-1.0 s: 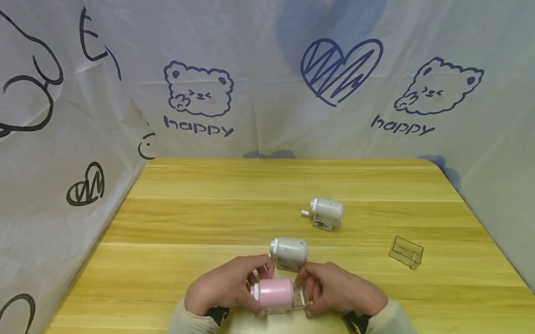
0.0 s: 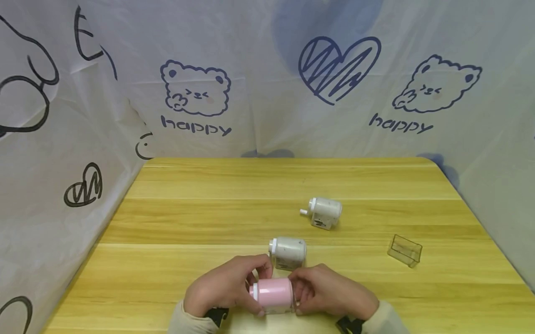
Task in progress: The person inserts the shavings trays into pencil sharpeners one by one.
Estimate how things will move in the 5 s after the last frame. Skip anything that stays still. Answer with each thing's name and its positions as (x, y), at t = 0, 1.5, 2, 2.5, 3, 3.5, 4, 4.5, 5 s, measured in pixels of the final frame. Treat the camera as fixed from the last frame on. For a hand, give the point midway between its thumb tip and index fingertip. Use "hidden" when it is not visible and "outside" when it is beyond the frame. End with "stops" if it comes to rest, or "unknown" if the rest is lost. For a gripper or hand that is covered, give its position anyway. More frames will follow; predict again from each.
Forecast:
pink pencil sharpener: (273, 294) (273, 292) (244, 257) (246, 247) stops
white pencil sharpener: (325, 212) (325, 212) (325, 212) (325, 212) (325, 212) (327, 212) (326, 213) (350, 247) (321, 301)
smoky clear shavings tray: (405, 250) (405, 250) (405, 250) (405, 250) (405, 250) (403, 248) (395, 244) (385, 238) (367, 238)
left hand: (264, 292) (262, 289) (238, 256) (251, 224) (295, 206) (309, 209) (317, 207) (331, 244) (303, 295)
right hand: (289, 292) (284, 295) (285, 294) (306, 274) (387, 228) (395, 243) (392, 243) (382, 238) (365, 236)

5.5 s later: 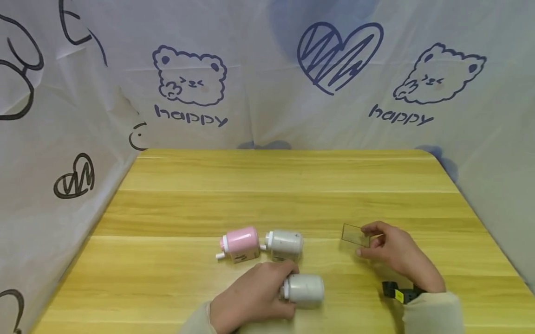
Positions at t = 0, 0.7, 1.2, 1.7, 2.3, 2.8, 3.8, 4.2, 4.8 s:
white pencil sharpener: (304, 289) (294, 261) (290, 255) stops
smoky clear shavings tray: (356, 239) (352, 238) (337, 246) (323, 256) (316, 256) (315, 256) (312, 262) (310, 261) (304, 263)
white pencil sharpener with dark picture: (285, 245) (286, 233) (279, 214) stops
left hand: (289, 288) (282, 262) (279, 253) (280, 249) stops
right hand: (351, 236) (348, 236) (335, 242) (324, 253) (319, 256) (319, 257) (316, 262) (314, 260) (306, 259)

